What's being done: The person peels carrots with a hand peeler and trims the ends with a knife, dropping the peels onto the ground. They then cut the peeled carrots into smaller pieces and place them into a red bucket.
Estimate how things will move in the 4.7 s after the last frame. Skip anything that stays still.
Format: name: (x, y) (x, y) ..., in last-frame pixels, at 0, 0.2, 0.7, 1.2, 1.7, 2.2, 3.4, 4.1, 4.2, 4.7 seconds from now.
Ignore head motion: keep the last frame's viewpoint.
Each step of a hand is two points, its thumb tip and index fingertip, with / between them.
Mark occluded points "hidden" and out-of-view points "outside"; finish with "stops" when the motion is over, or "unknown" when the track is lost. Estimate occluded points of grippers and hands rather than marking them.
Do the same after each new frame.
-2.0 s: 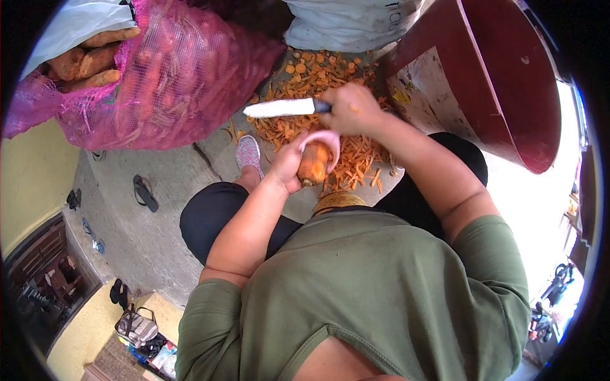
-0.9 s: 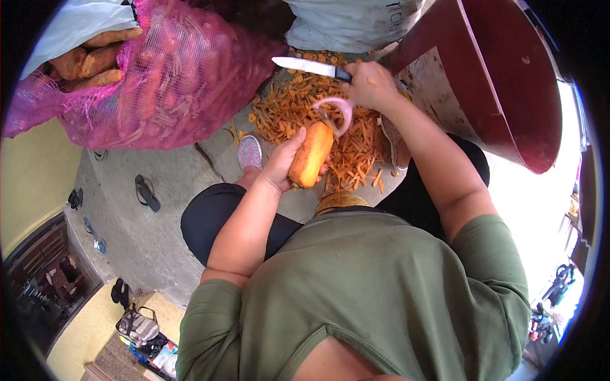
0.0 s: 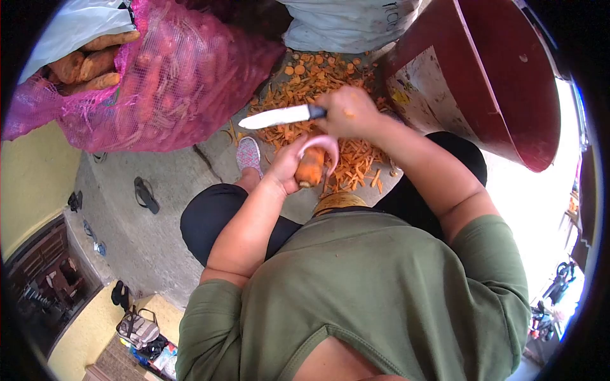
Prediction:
black-handled knife: (284, 115) (323, 51) (312, 59) (307, 63) (311, 64) (317, 71) (296, 83) (290, 112) (329, 57) (293, 89)
pink Y-shaped peeler: (324, 142) (343, 94) (335, 100) (333, 104) (335, 107) (344, 105) (326, 121) (329, 140) (349, 95) (327, 126)
left hand: (303, 130)/(325, 140) (298, 130)/(320, 142) (297, 131)/(317, 138) (304, 132)/(322, 142) (310, 138)/(321, 139) (325, 169)/(326, 144) (298, 127)/(321, 135) (300, 130)/(324, 143) (302, 131)/(326, 148) (315, 152)/(324, 145)
right hand: (324, 119)/(326, 109) (352, 77)/(357, 68) (343, 83)/(348, 75) (343, 86)/(344, 79) (343, 88)/(348, 83) (350, 90)/(353, 80) (332, 100)/(335, 92) (332, 114)/(331, 105) (355, 77)/(359, 73) (329, 104)/(332, 97)

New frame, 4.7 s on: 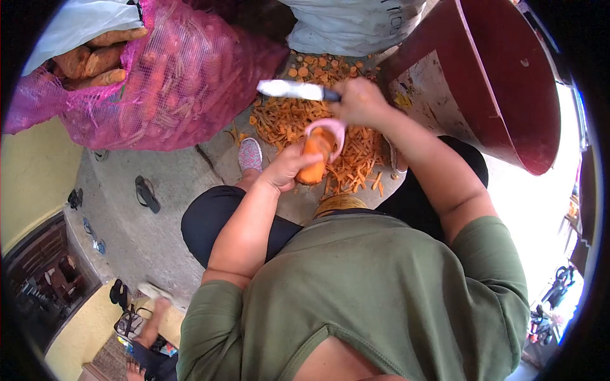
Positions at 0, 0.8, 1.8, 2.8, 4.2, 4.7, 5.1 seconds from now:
black-handled knife: (298, 90) (309, 126) (325, 76) (312, 131) (350, 112) (322, 120) (327, 120)
pink Y-shaped peeler: (331, 128) (338, 157) (345, 106) (341, 162) (363, 138) (347, 154) (352, 154)
large thick carrot: (315, 157) (295, 135) (303, 124) (307, 132) (308, 143) (313, 135) (318, 127)
left hand: (319, 153)/(328, 147) (306, 145)/(292, 128) (306, 139)/(296, 126) (319, 149)/(318, 134) (320, 154)/(320, 137) (329, 139)/(319, 121) (331, 141)/(327, 124)
right hand: (334, 106)/(336, 99) (320, 141)/(350, 146) (332, 97)/(327, 111) (332, 140)/(346, 148) (357, 129)/(366, 133) (344, 130)/(354, 147) (349, 131)/(356, 147)

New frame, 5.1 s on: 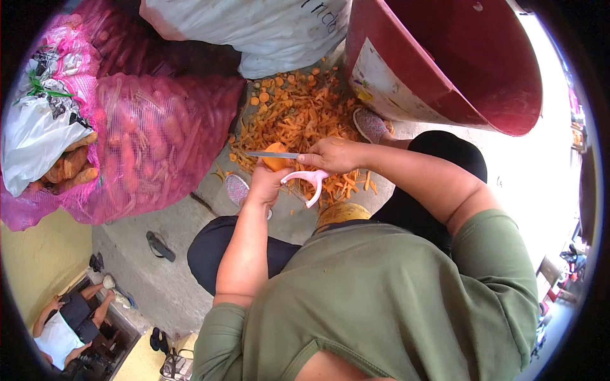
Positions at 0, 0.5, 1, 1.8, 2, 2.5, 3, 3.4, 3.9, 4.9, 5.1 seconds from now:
black-handled knife: (277, 154) (317, 133) (283, 144) (309, 138) (304, 130) (286, 146) (306, 137) (287, 146) (307, 137) (327, 143) (327, 137)
pink Y-shaped peeler: (311, 179) (334, 152) (317, 168) (329, 158) (323, 152) (322, 169) (329, 158) (322, 170) (328, 158) (348, 163) (347, 157)
left hand: (292, 170)/(284, 153) (290, 184)/(288, 156) (291, 166)/(285, 151) (292, 168)/(279, 146) (292, 172)/(280, 147) (290, 168)/(279, 146) (290, 166)/(278, 145) (291, 168)/(280, 147) (287, 164)/(274, 145) (236, 157)/(232, 147) (238, 165)/(230, 153)
right hand: (298, 159)/(316, 168) (328, 139)/(343, 145) (303, 147)/(323, 162) (322, 145)/(339, 148) (318, 136)/(338, 147) (307, 149)/(326, 163) (316, 141)/(337, 152) (307, 149)/(327, 164) (318, 145)/(341, 151) (340, 150)/(353, 146) (350, 145)/(350, 140)

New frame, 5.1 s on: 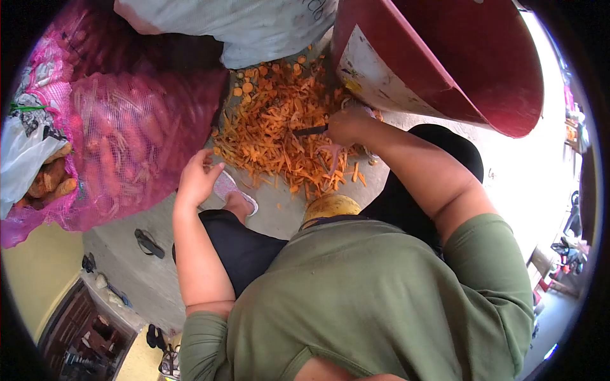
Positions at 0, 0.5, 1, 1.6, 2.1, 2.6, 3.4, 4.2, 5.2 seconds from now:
black-handled knife: (313, 130) (312, 130) (295, 129) (251, 138) (229, 113) (198, 147) (252, 85) (222, 104) (144, 135)
pink Y-shaped peeler: (334, 151) (334, 149) (319, 148) (283, 161) (257, 143) (244, 169) (273, 111) (254, 166) (211, 187)
short stubby carrot: (54, 174) (54, 174) (54, 174) (55, 195) (56, 214) (246, 180) (236, 165) (255, 183) (210, 251)
left hand: (218, 164)/(210, 150) (209, 144)/(202, 132) (51, 187)/(41, 192) (55, 160)/(38, 154) (60, 210)/(57, 221) (219, 160)/(239, 151) (215, 149)/(239, 143) (225, 143)/(252, 143) (159, 214)/(200, 211)
right hand: (337, 139)/(337, 133) (337, 133)/(339, 132) (314, 133)/(323, 128) (276, 149)/(293, 133) (250, 125)/(275, 121) (223, 159)/(246, 136) (275, 92)/(285, 89) (235, 130)/(267, 127) (192, 130)/(218, 108)

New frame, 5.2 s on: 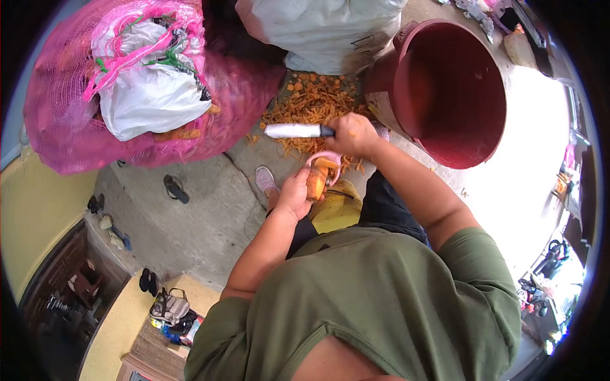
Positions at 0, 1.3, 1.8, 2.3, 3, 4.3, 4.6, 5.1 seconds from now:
black-handled knife: (299, 130) (296, 122) (299, 113) (275, 145) (308, 111) (298, 123) (280, 148) (276, 159)
pink Y-shaped peeler: (329, 159) (320, 149) (320, 140) (305, 167) (329, 135) (321, 147) (307, 167) (306, 173)
short stubby carrot: (317, 181) (303, 173) (299, 178) (301, 180) (303, 181) (299, 176) (302, 178) (305, 183)
left hand: (306, 163)/(320, 166) (290, 159)/(304, 163) (288, 163)/(304, 168) (288, 162)/(299, 161) (292, 168)/(306, 170) (291, 162)/(304, 163) (289, 159)/(303, 160) (294, 160)/(309, 163)
right hand: (330, 140)/(333, 133) (320, 131)/(324, 126) (320, 123)/(324, 119) (301, 149)/(306, 142) (326, 122)/(332, 117) (319, 132)/(326, 128) (304, 151)/(309, 144) (301, 158)/(300, 149)

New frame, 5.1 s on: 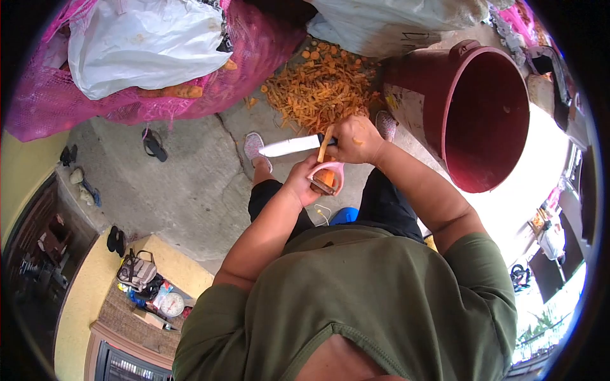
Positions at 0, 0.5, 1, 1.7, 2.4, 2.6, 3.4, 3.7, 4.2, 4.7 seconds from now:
black-handled knife: (296, 144) (308, 126) (323, 108) (298, 143) (334, 98) (311, 126) (302, 145) (316, 115) (306, 145) (301, 155)
pink Y-shaped peeler: (331, 169) (338, 154) (347, 137) (333, 168) (356, 130) (340, 156) (334, 169) (344, 146) (337, 170) (335, 175)
right hand: (329, 150)/(328, 138) (337, 135)/(340, 128) (350, 120)/(355, 115) (332, 144)/(332, 136) (358, 113)/(362, 108) (339, 136)/(341, 129) (334, 148)/(336, 142) (346, 129)/(348, 121) (338, 148)/(336, 141) (332, 156)/(335, 148)

